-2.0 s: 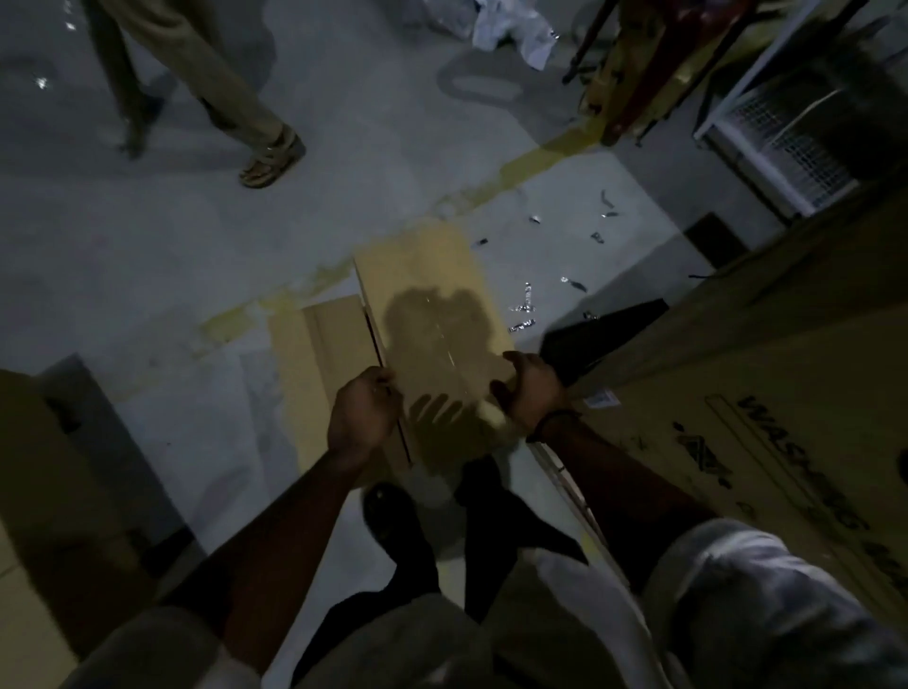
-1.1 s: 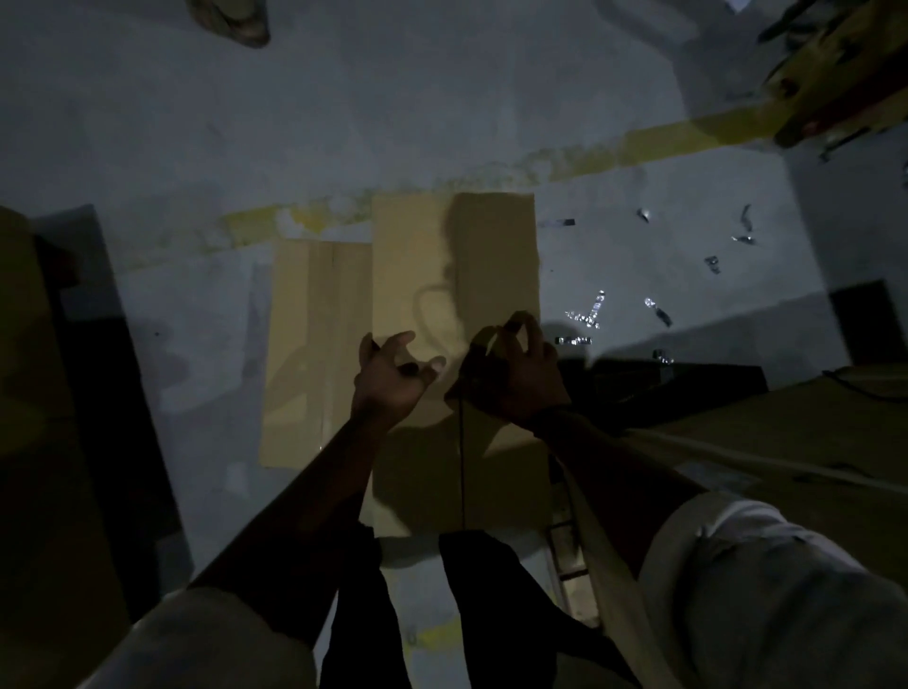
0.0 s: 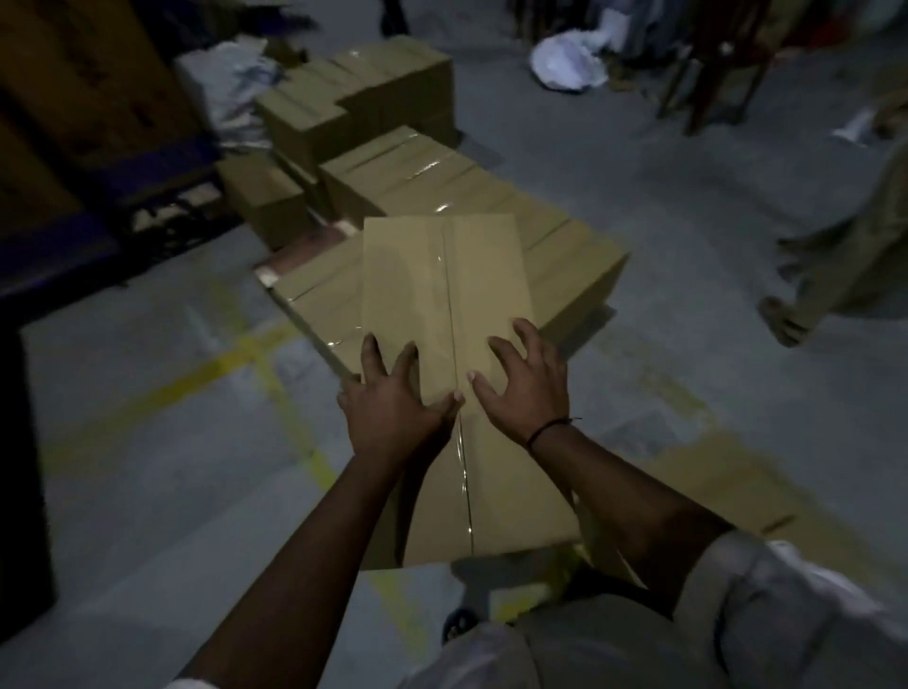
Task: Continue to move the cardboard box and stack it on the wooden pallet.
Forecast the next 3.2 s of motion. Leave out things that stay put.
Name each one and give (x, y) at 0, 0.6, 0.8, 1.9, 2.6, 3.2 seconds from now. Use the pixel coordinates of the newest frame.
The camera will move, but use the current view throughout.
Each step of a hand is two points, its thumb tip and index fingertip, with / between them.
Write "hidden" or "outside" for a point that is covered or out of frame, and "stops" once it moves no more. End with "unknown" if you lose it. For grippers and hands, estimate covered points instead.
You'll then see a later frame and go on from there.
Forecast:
taped brown cardboard box: (457, 381) (334, 320) (305, 290) (131, 207) (148, 161) (149, 123)
left hand: (460, 394)/(411, 347) (334, 316)/(288, 292) (303, 283)/(258, 262) (120, 199)/(103, 180) (139, 150)/(137, 140) (134, 113)/(156, 98)
right hand: (474, 376)/(491, 345) (343, 302)/(362, 284) (313, 271)/(332, 256) (140, 189)/(166, 183) (160, 156)/(185, 155) (153, 117)/(181, 122)

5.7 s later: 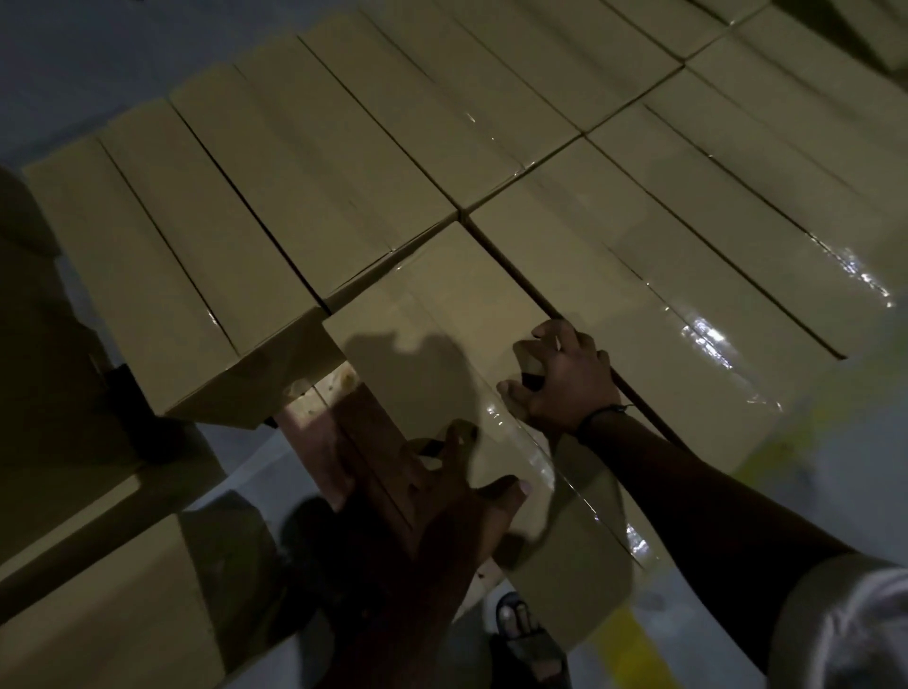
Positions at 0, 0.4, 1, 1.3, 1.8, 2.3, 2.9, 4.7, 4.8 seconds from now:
taped brown cardboard box: (482, 405) (483, 391) (483, 392) (479, 385) (477, 382) (476, 371) (487, 369) (523, 329) (523, 329)
left hand: (532, 477)/(462, 417) (525, 482)/(459, 415) (535, 482)/(456, 418) (575, 555)/(560, 452) (597, 591)/(593, 474) (580, 552)/(554, 453) (550, 538)/(466, 452) unknown
right hand: (506, 388)/(520, 350) (536, 388)/(536, 360) (545, 402)/(561, 348) (578, 453)/(605, 403) (640, 503)/(660, 516) (599, 477)/(649, 429) (565, 453)/(608, 395) unknown

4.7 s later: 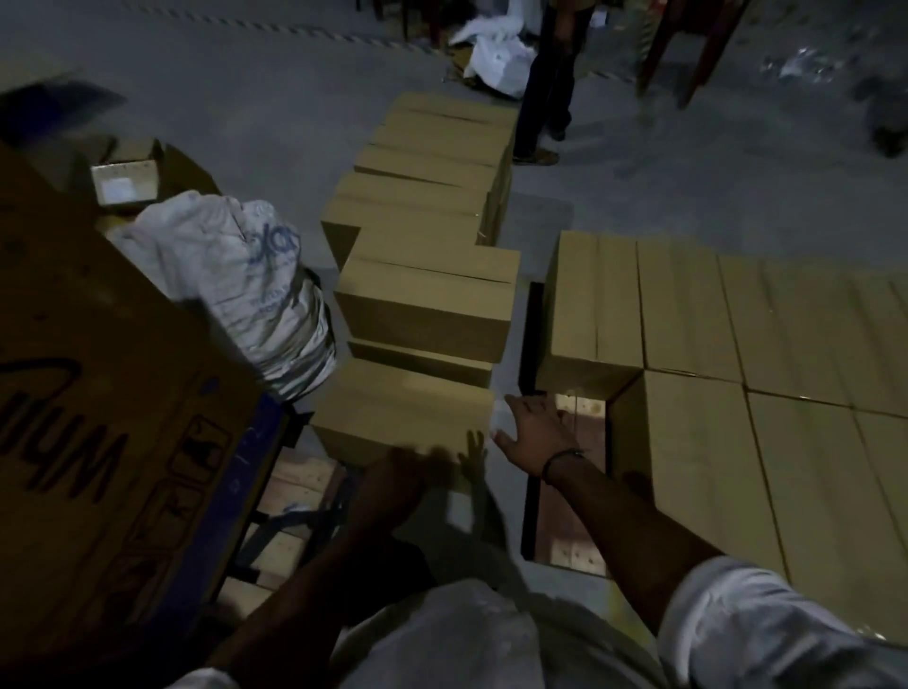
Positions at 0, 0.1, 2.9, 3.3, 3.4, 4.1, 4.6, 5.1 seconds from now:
taped brown cardboard box: (404, 419) (404, 419) hidden (501, 483) (523, 494) (562, 516) (582, 504) (591, 491)
left hand: (424, 472)/(421, 464) (402, 464)/(401, 452) unknown
right hand: (492, 431)/(508, 396) (471, 427)/(488, 394) unknown

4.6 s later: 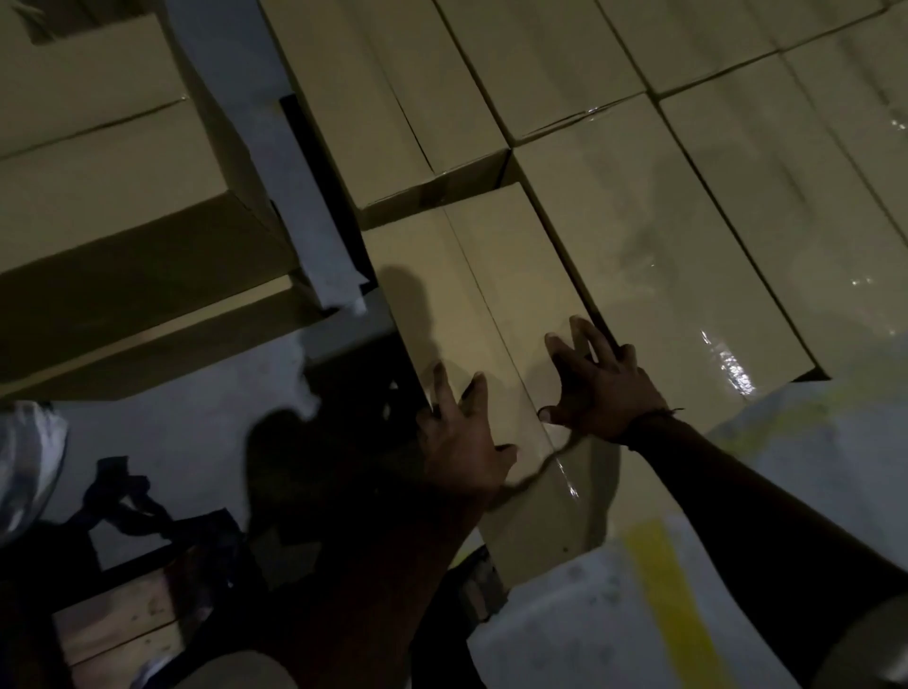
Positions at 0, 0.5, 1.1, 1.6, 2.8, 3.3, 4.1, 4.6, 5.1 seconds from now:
taped brown cardboard box: (514, 367) (516, 343) (499, 333) (481, 322) (520, 278) stops
taped brown cardboard box: (113, 185) (113, 185) (113, 185) (113, 185) (113, 185) (113, 185) (113, 185) (113, 185) (168, 288)
left hand: (519, 446)/(478, 371) (522, 449)/(484, 367) (503, 425)/(481, 347) (556, 493)/(521, 404) unknown
right hand: (545, 417)/(553, 333) (554, 403)/(572, 322) (547, 375)/(557, 305) (636, 453)/(653, 420) (108, 601)/(164, 415) outside outside outside (10, 30)/outside

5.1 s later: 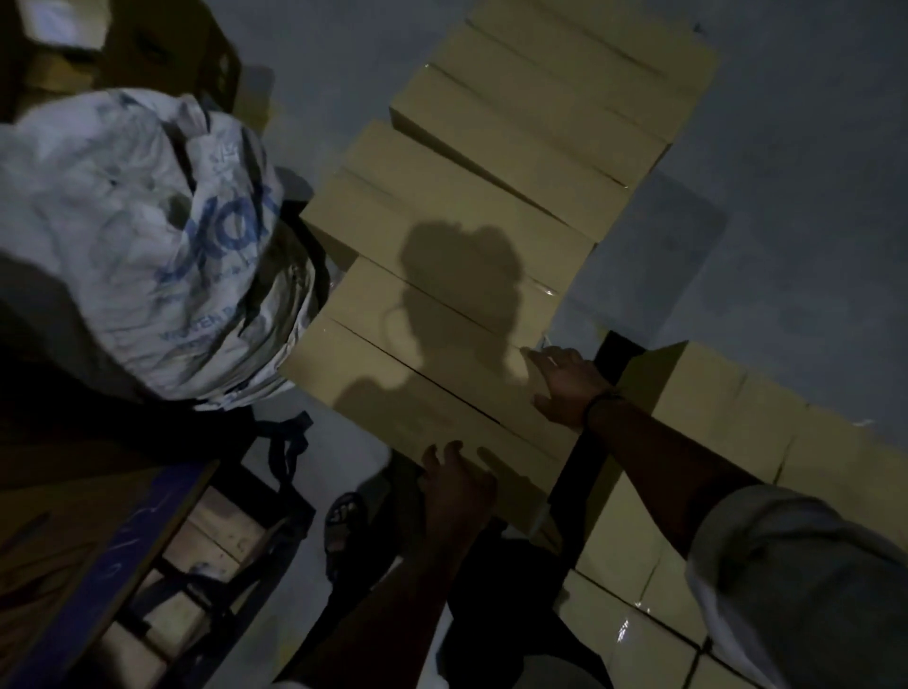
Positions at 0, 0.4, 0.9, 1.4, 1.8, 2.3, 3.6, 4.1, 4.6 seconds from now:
taped brown cardboard box: (433, 386) (431, 387) (432, 392) (443, 405) (466, 436) (499, 541) outside outside outside
left hand: (492, 470)/(459, 439) (469, 451)/(442, 421) (489, 463)/(417, 420) (441, 579)/(378, 471) outside/(346, 536) outside outside unknown
right hand: (531, 398)/(532, 347) (518, 406)/(524, 349) (497, 443)/(495, 381) (462, 527)/(483, 455) (417, 662)/(477, 562) outside outside unknown

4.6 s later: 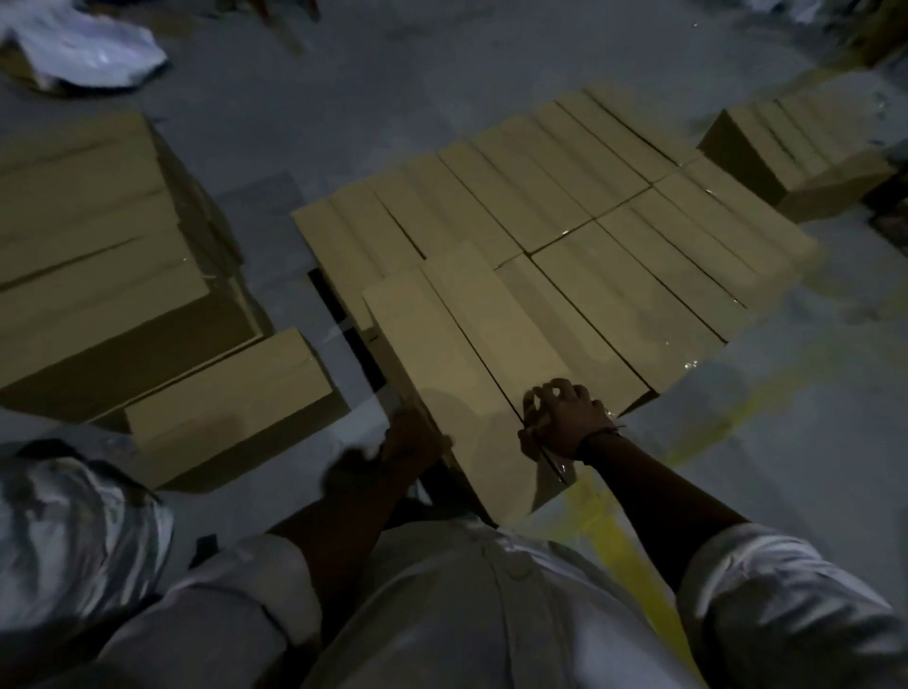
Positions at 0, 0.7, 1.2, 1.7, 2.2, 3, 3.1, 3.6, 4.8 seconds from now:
taped brown cardboard box: (475, 369) (490, 375) (488, 381) (487, 386) (488, 390) (510, 414) (514, 416) (517, 414) (509, 411)
left hand: (455, 438)/(422, 406) (503, 464)/(442, 426) (502, 443)/(440, 394) (504, 452)/(442, 398) (498, 484)/(441, 432) (522, 537)/(487, 482) (515, 533)/(485, 478) (516, 518)/(490, 473) (519, 480)/(467, 467)
right hand: (528, 431)/(536, 391) (534, 418)/(531, 378) (497, 396)/(508, 345) (496, 402)/(501, 350) (507, 431)/(504, 379) (581, 479)/(568, 433) (583, 476)/(569, 432) (584, 464)/(573, 426) (556, 458)/(551, 433)

